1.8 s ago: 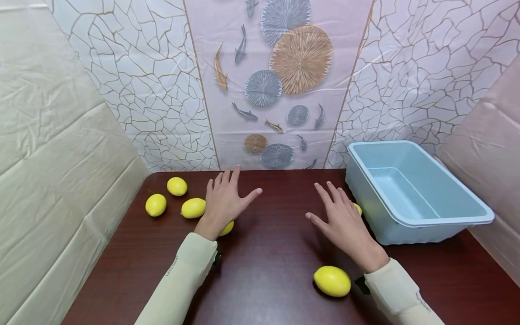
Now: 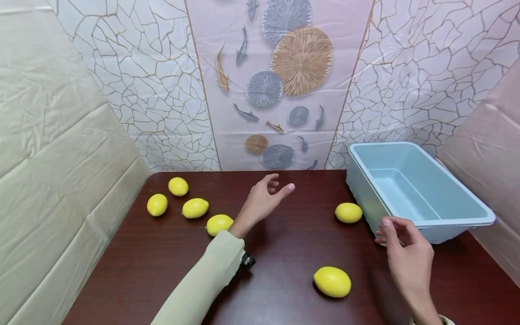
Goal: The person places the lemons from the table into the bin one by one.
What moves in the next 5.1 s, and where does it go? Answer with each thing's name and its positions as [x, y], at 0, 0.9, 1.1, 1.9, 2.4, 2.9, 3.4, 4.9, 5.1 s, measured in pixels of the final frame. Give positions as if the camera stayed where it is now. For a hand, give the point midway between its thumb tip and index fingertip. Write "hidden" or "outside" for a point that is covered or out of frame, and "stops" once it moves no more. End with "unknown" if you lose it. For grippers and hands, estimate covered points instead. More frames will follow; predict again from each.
light blue plastic bin: [411, 191] [411, 191] [411, 191] [411, 191] [411, 192] [411, 192] [410, 191] [411, 182] [411, 178]
left hand: [291, 179] [312, 187] [321, 189] [352, 196] [358, 195] [374, 188] stops
right hand: [386, 219] [422, 225] [420, 223] [420, 223] [419, 221] [417, 221] [414, 221] [418, 218] [418, 216]

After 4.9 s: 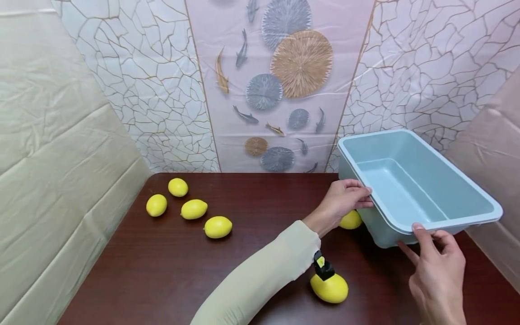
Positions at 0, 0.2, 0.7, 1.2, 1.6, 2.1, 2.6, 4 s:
light blue plastic bin: [410, 186] [410, 183] [401, 177] [383, 174] [367, 176] [348, 176] [334, 180] [294, 193]
left hand: [374, 190] [373, 189] [365, 186] [350, 184] [335, 188] [318, 191] [308, 194] [239, 171]
right hand: [417, 223] [417, 221] [412, 216] [399, 213] [385, 214] [372, 211] [363, 208] [351, 200]

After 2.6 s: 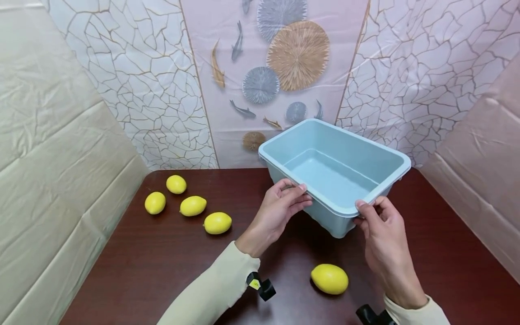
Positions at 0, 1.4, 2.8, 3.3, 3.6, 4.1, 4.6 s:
light blue plastic bin: [332, 173] [293, 187] [278, 182] [275, 184] stops
left hand: [307, 188] [237, 167] [226, 178] [225, 183] stops
right hand: [362, 201] [350, 193] [339, 180] [334, 183] [331, 183] [331, 179] [329, 179]

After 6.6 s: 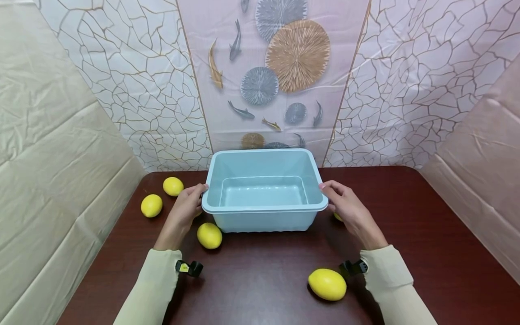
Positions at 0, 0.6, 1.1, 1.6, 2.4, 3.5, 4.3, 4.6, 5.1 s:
right hand: [323, 186] [324, 187] [331, 187] [342, 193] [345, 210] [340, 214] stops

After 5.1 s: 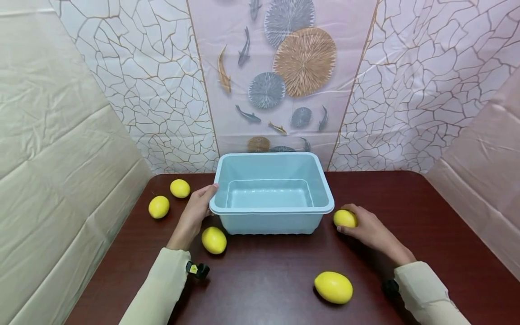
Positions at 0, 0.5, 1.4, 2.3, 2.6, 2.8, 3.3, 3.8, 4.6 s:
yellow lemon: [346, 219] [348, 215] [348, 201] [352, 183] [350, 180] [346, 176] [332, 171] [319, 168] [308, 169]
right hand: [344, 217] [346, 211] [347, 199] [351, 181] [348, 177] [345, 174] [331, 170] [318, 167] [305, 168]

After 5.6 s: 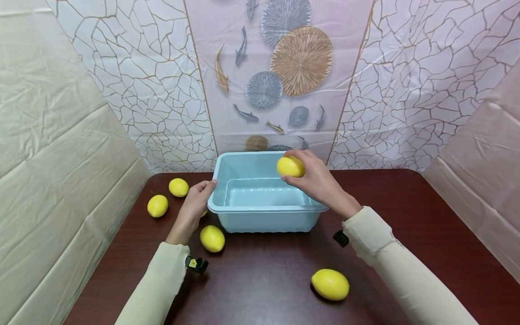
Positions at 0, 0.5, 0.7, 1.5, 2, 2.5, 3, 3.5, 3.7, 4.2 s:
yellow lemon: [291, 167] [286, 168] [285, 167] [286, 167] [283, 188] [302, 206] stops
right hand: [288, 167] [284, 167] [283, 167] [283, 168] [285, 169] [287, 167] [291, 168] [295, 171] [296, 172] [300, 179]

